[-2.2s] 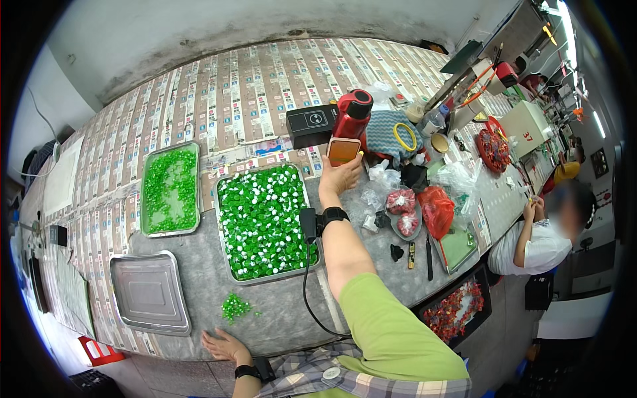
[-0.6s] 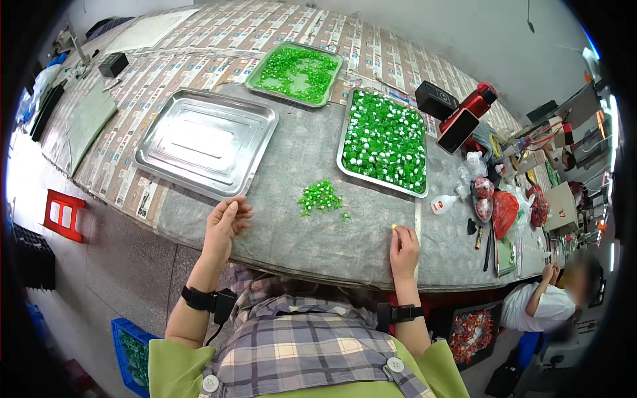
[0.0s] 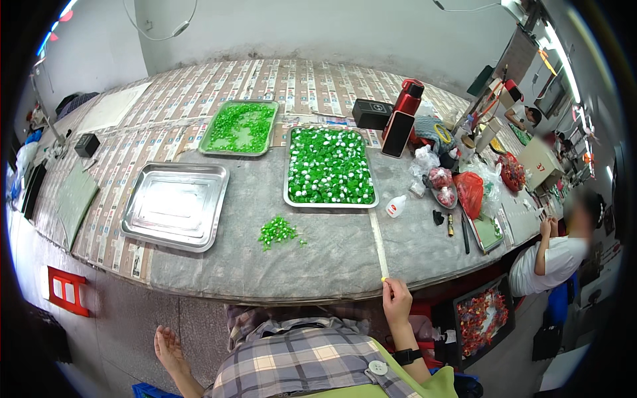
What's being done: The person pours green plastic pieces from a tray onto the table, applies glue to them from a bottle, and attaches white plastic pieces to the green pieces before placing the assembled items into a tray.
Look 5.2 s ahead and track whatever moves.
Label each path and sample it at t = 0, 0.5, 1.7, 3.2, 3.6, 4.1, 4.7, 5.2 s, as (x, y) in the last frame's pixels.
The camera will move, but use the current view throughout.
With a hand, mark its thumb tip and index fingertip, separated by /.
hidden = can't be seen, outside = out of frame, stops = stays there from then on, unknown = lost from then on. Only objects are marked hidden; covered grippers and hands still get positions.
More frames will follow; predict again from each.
green-lined metal tray: (239, 128) (239, 128) (239, 128) (282, 184) (290, 187) (296, 181) (297, 167) (301, 165)
heap of small green plastic pieces: (240, 128) (240, 128) (240, 128) (279, 181) (286, 184) (290, 182) (278, 195) (279, 193)
left hand: (157, 332)/(159, 326) (209, 199)/(216, 196) (238, 136)/(243, 137) (250, 222)/(251, 217) (234, 221)/(243, 217) (228, 190)/(242, 194) (226, 185)/(244, 187) (223, 185)/(241, 187)
right hand: (387, 284)/(387, 281) (379, 261)/(380, 259) (363, 263)/(368, 261) (323, 189)/(312, 187) (330, 193)/(324, 188) (334, 189)/(329, 184) (336, 186)/(332, 180) (337, 190)/(334, 184)

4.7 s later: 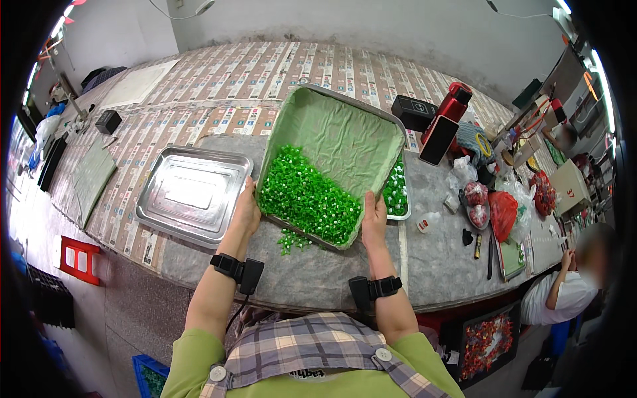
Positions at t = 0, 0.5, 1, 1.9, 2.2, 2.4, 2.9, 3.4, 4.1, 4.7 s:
green-lined metal tray: (329, 164) (334, 163) (335, 162) (317, 163) (294, 168) (278, 172) (273, 179) (311, 166) (309, 164) (314, 156)
heap of small green plastic pieces: (307, 198) (307, 199) (306, 205) (299, 224) (297, 231) stops
left hand: (250, 178)/(270, 181) (247, 178)/(267, 181) (250, 176)/(269, 177) (254, 179)/(263, 175) (252, 177)/(260, 175) (251, 177)/(261, 178) (249, 178)/(262, 176) (267, 180)/(260, 163) (286, 208)/(249, 172) (333, 245)/(339, 235)
right hand: (370, 194)/(366, 186) (371, 201)/(369, 192) (369, 203)/(365, 198) (350, 216)/(357, 202) (338, 223)/(346, 206) (335, 224)/(342, 205) (339, 229)/(344, 208) (360, 229)/(368, 212) (357, 222)/(365, 207) (360, 219)/(366, 207)

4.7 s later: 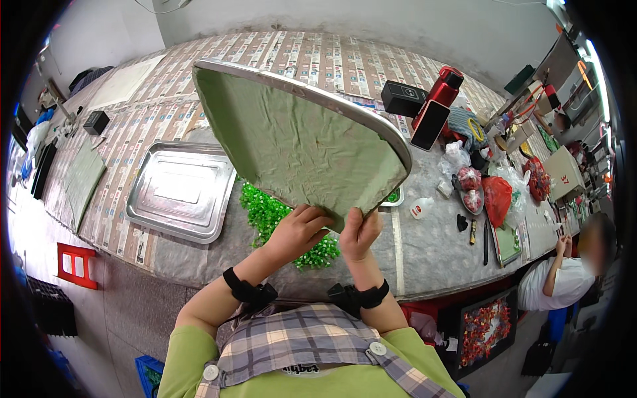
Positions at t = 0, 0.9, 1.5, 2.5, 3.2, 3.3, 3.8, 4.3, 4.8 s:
green-lined metal tray: (301, 142) (274, 171) (180, 189) (183, 177) stops
left hand: (325, 233)/(330, 223) (205, 232)/(219, 228) (180, 234)/(187, 232) (188, 227)/(196, 240) (181, 235)/(185, 238) (216, 250)/(209, 237) (269, 249)/(251, 196) (269, 229)/(250, 176) (271, 189)/(256, 163)
right hand: (351, 206)/(357, 193) (344, 173)/(330, 169) (334, 181)/(318, 180) (385, 249)/(380, 245) (371, 263)/(371, 261) (369, 263)/(370, 261) (306, 285)/(325, 238) (297, 263)/(315, 216) (295, 262)/(310, 214)

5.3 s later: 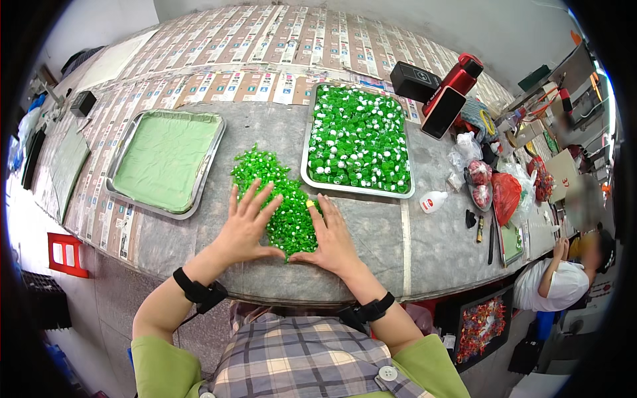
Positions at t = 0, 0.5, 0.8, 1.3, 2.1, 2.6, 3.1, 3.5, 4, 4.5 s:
yellow and black utility knife: (480, 229) (480, 229) (480, 229) (480, 229) (483, 227) (489, 219) (459, 201) stops
left hand: (284, 251)/(276, 195) (294, 259)/(295, 211) (295, 253)/(294, 206) (266, 219)/(263, 183) (414, 236)/(418, 232) (402, 228)/(407, 227) stops
right hand: (293, 258)/(312, 205) (288, 251)/(307, 204) (289, 246)/(310, 204) (467, 215)/(468, 212) (480, 220)/(481, 219) (480, 217)/(489, 219) (451, 193)/(456, 203) stops

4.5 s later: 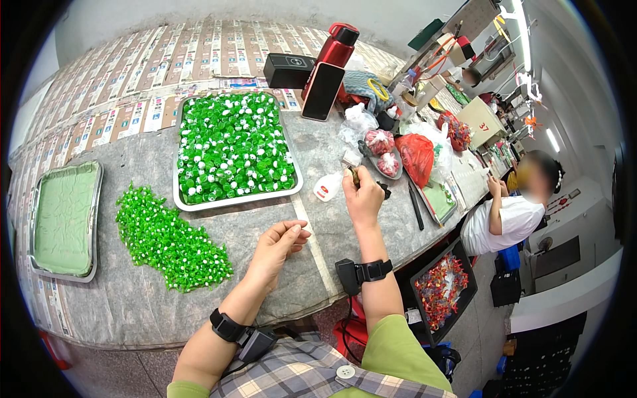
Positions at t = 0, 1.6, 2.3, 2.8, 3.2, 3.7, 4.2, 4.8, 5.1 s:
heap of small green plastic pieces: (170, 241) (170, 241) (170, 241) (170, 241) (170, 241) (170, 241) (170, 241) (164, 234) (161, 232)
yellow and black utility knife: (355, 176) hidden (402, 201) stops
small black cloth scrap: (385, 190) (378, 188) (347, 161) (334, 162) (378, 180) (375, 188) stops
left hand: (296, 227)/(304, 225) (293, 226)/(299, 224) (327, 199)/(311, 171) (335, 188)/(322, 173) (332, 192)/(316, 171) (212, 199)/(218, 190) (178, 254)/(181, 243) (234, 287)/(230, 245) (216, 279)/(214, 242)
right hand: (347, 172)/(354, 178) (382, 190)/(381, 189) (354, 165)/(350, 158) (335, 164)/(339, 159) (377, 179)/(383, 176) (335, 185)/(339, 172) (324, 183)/(328, 175) stops

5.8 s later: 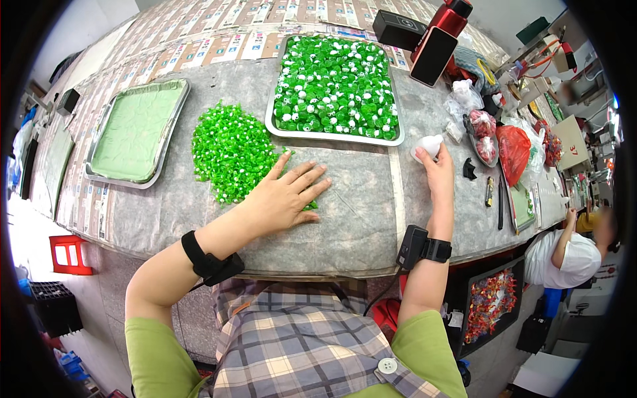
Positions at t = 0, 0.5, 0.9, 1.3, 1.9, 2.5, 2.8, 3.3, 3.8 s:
white glue bottle with red label: (427, 147) (428, 147) (427, 147) (428, 147) (430, 147) (402, 113) (337, 132) (340, 136) (339, 139)
small green plastic piece with white tip: hidden hidden hidden hidden hidden (288, 158) (294, 164) (310, 155) (308, 158)
left hand: (318, 218)/(329, 180) (297, 181)/(299, 173) (317, 202)/(315, 195) (316, 206)/(312, 198) (322, 200)/(319, 194) (280, 151)/(289, 161) (285, 156)/(297, 164) (306, 151)/(313, 155) (313, 162)/(310, 156)
right hand: (420, 149)/(425, 144) (420, 147)/(425, 143) (420, 147)/(425, 142) (420, 148)/(426, 144) (424, 145)/(428, 141) (401, 111)/(396, 102) (338, 131)/(329, 121) (341, 136)/(331, 127) (341, 137)/(327, 129)

